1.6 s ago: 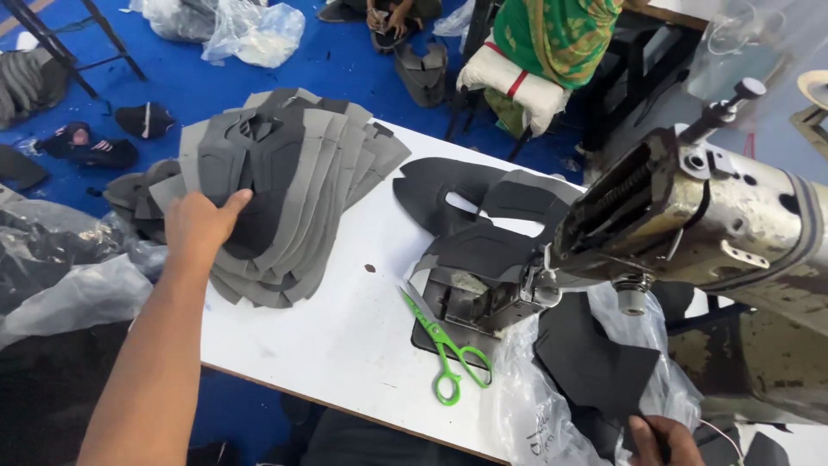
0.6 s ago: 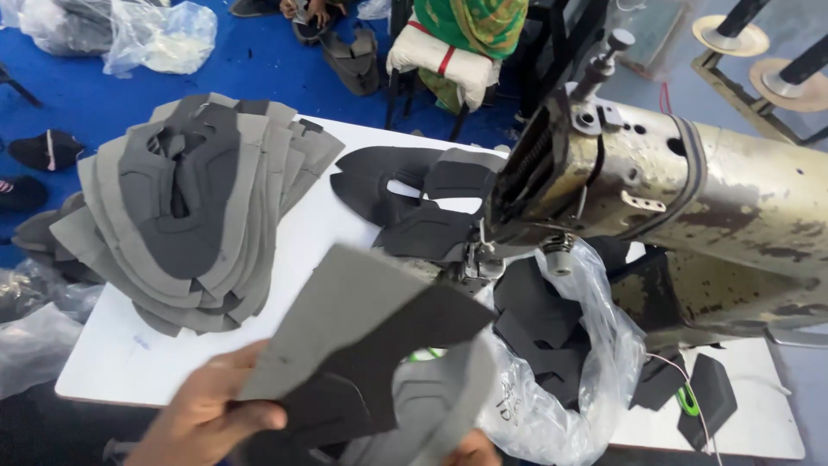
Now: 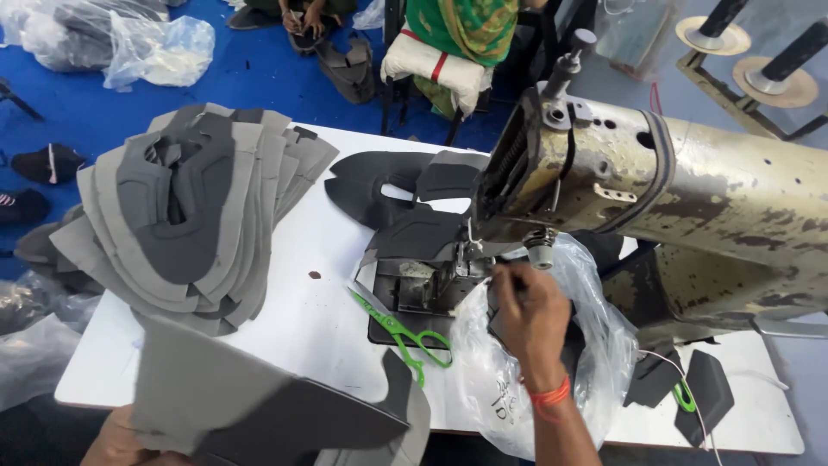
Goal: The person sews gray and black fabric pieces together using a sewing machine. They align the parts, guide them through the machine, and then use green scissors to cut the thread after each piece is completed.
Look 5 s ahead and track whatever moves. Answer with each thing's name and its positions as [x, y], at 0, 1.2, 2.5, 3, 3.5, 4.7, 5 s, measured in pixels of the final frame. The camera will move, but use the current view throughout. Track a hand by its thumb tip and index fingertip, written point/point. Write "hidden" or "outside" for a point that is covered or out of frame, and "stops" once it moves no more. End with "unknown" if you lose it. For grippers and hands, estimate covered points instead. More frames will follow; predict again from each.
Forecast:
gray and black shoe upper: [278, 408] [500, 367] [493, 366] [485, 359] [502, 345] [455, 348] [422, 337]
black fabric side patch: hidden [760, 392] [584, 356] [540, 364] [476, 370] [442, 374] [405, 335]
left hand: [185, 447]/[193, 407] [465, 376]/[463, 355] [449, 373]/[469, 357] [444, 370]/[442, 327] [438, 363]/[450, 345] [418, 395]/[408, 396] [401, 377]/[398, 352]
right hand: [499, 266]/[508, 271] [725, 421]/[739, 413] [583, 385]/[570, 383] [535, 406]/[536, 394] [476, 417]/[474, 399] [460, 436]/[483, 372] [436, 391]/[453, 329]

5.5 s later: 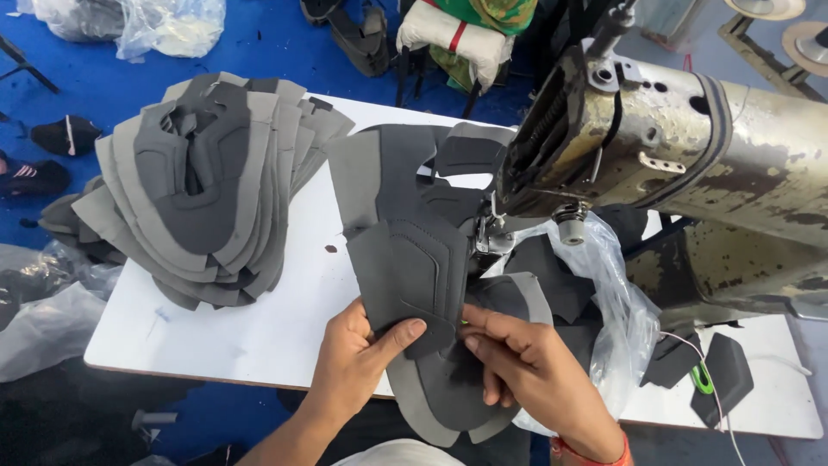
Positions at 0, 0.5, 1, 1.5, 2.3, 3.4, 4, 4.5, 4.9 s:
gray and black shoe upper: [430, 291] [434, 286] [435, 280] [442, 287] [473, 335] [490, 343] [491, 326] [494, 304] [497, 282]
black fabric side patch: [409, 282] [416, 279] [416, 279] [425, 287] [468, 361] [486, 369] [489, 337] [495, 293] [497, 272]
left hand: [419, 324]/[419, 310] [431, 325]/[421, 302] [432, 329]/[423, 299] [434, 336]/[425, 304] [458, 363]/[442, 338] [461, 335]/[446, 314] [468, 306]/[454, 300] [476, 262]/[462, 255] [478, 236]/[466, 229]
right hand: [475, 343]/[455, 308] [475, 346]/[461, 315] [476, 346]/[464, 315] [474, 345]/[469, 317] [494, 418]/[510, 384] [502, 433]/[528, 399] [501, 400]/[532, 353] [508, 351]/[538, 301] [510, 317]/[538, 270]

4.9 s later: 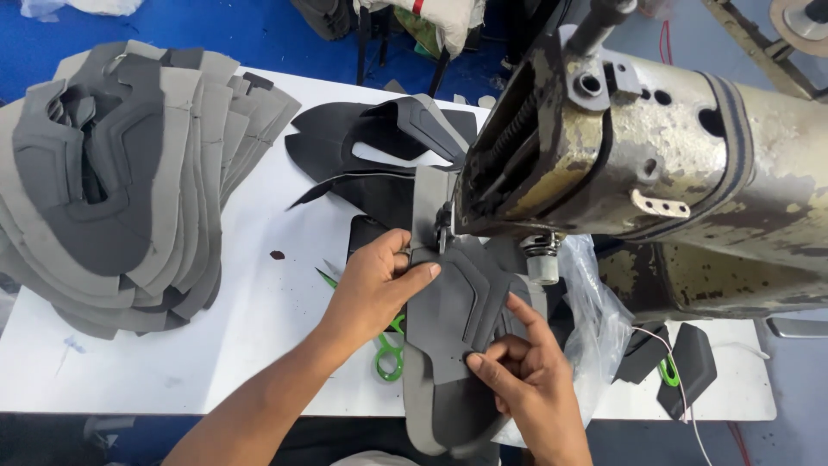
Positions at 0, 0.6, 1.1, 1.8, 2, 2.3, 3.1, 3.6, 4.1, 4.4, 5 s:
gray and black shoe upper: [459, 317] [453, 291] [452, 273] [403, 284] [412, 277] [404, 279] [403, 276] [421, 265] [449, 269] [455, 264] [428, 250]
black fabric side patch: [459, 304] [456, 274] [454, 254] [447, 255] [459, 252] [449, 248] [420, 225] [419, 201] [418, 194] [421, 187] [400, 190]
left hand: [436, 267]/[423, 254] [423, 305]/[412, 254] [420, 272]/[407, 234] [417, 225]/[438, 213] [420, 240]/[421, 221] [414, 270]/[420, 227] [410, 260]/[432, 216] [417, 237]/[437, 191] [416, 231]/[433, 190] [414, 233]/[423, 206] [421, 253]/[403, 202]
right hand: [473, 357]/[506, 295] [471, 320]/[493, 279] [471, 293]/[478, 294] [428, 278]/[448, 277] [437, 274]/[458, 276] [442, 282]/[452, 275] [449, 269]/[452, 248] [419, 389]/[366, 396] [430, 307]/[431, 302] [452, 306]/[461, 288] [492, 268]/[503, 239]

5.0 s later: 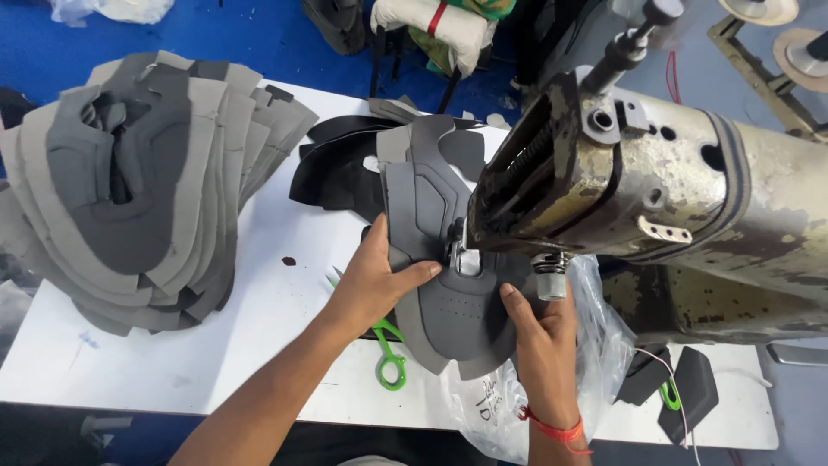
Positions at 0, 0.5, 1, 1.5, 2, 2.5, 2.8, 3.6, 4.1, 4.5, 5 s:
gray and black shoe upper: [446, 265] [445, 254] [452, 266] [452, 266] [452, 266] [452, 266] [452, 266] [428, 252] [418, 241] [403, 215] [398, 205]
black fabric side patch: [420, 207] [413, 207] [421, 216] [421, 216] [421, 216] [421, 216] [421, 216] [389, 239] [391, 238] [387, 215] [389, 203]
gray and black shoe upper with stitched patch: [349, 168] [349, 168] [349, 168] [348, 186] [208, 162] [296, 277] [171, 222] [411, 141] stops
green scissors: [382, 334] [382, 334] [382, 334] [389, 354] [365, 412] [348, 349] [371, 360] [394, 339] stops
left hand: [439, 268]/[422, 218] [440, 270]/[401, 213] [374, 204]/[369, 187] [369, 180]/[350, 162] [222, 210]/[198, 123] [305, 286]/[295, 235] [211, 162]/[168, 90] [435, 275]/[436, 286] [434, 271]/[437, 283] [431, 243]/[437, 252] [431, 227]/[433, 221]
right hand: [508, 285]/[519, 258] [509, 270]/[518, 249] [453, 347]/[443, 331] [397, 397]/[414, 397] outside [390, 419]/[346, 418] [365, 415]/[384, 418] [504, 309]/[536, 277] [495, 297]/[508, 269] [497, 260]/[499, 252] [525, 291]/[521, 278]

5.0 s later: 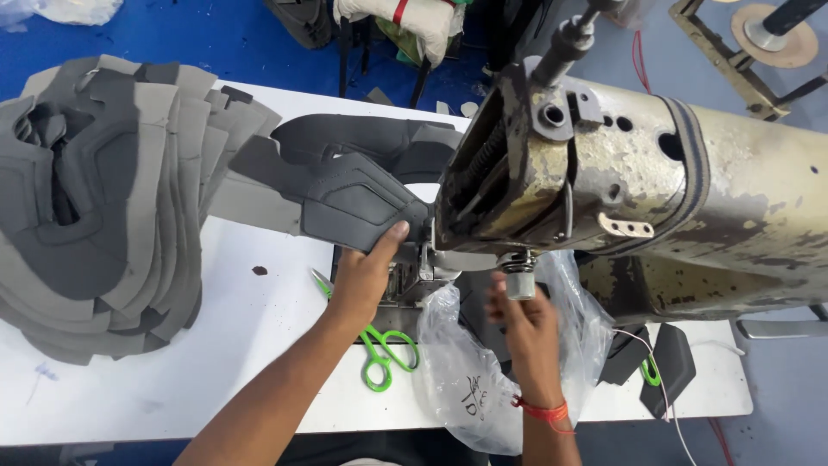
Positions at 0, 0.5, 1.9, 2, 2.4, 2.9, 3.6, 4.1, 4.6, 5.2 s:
gray and black shoe upper: [369, 207] [364, 203] [366, 208] [357, 192] [370, 231] [368, 301] stops
black fabric side patch: [360, 205] [371, 200] [370, 204] [364, 190] [364, 230] [384, 241] stops
gray and black shoe upper: [62, 201] [62, 201] [62, 201] [62, 201] [62, 201] [62, 201] [70, 211] outside [442, 428] [498, 407]
black fabric side patch: hidden hidden hidden hidden hidden [529, 340] [529, 366] [370, 438] [448, 428] [543, 415]
left hand: [403, 228]/[406, 221] [410, 226]/[414, 241] [412, 213]/[417, 231] [409, 217]/[414, 227] [398, 231]/[402, 228] [318, 312]/[312, 306] [65, 237]/outside outside outside/[335, 407] [451, 426]/[447, 389]
right hand: [506, 287]/[501, 274] [483, 233]/[464, 219] [534, 212]/[526, 202] [548, 226]/[540, 217] [523, 336]/[526, 322] [523, 368]/[531, 357] [519, 416]/[520, 393] outside/[386, 456] unknown

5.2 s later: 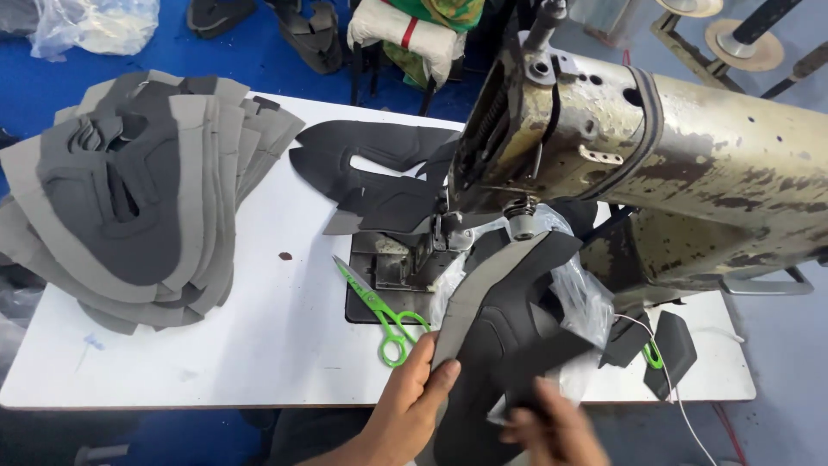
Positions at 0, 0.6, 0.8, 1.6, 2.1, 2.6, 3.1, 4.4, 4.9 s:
gray and black shoe upper: [498, 343] [503, 340] [492, 331] [419, 332] [360, 303] [364, 291] [372, 298] [394, 336] [389, 335]
black fabric side patch: [541, 369] [472, 353] [462, 353] [415, 337] [343, 284] [352, 281] [365, 290] [394, 359] [391, 357]
left hand: [458, 366]/[454, 340] [453, 374]/[465, 351] [442, 376]/[450, 353] [403, 387]/[396, 334] [360, 331]/[346, 297] [372, 332]/[352, 301] [373, 340]/[364, 301] [357, 357]/[340, 372] [357, 340]/[348, 351]
right hand: [533, 414]/[552, 384] [466, 421]/[467, 386] [455, 422]/[459, 387] [440, 392]/[451, 330] [435, 355]/[411, 318] [423, 351]/[415, 320] [427, 351]/[424, 338] [431, 399]/[444, 358] [433, 399]/[450, 348]

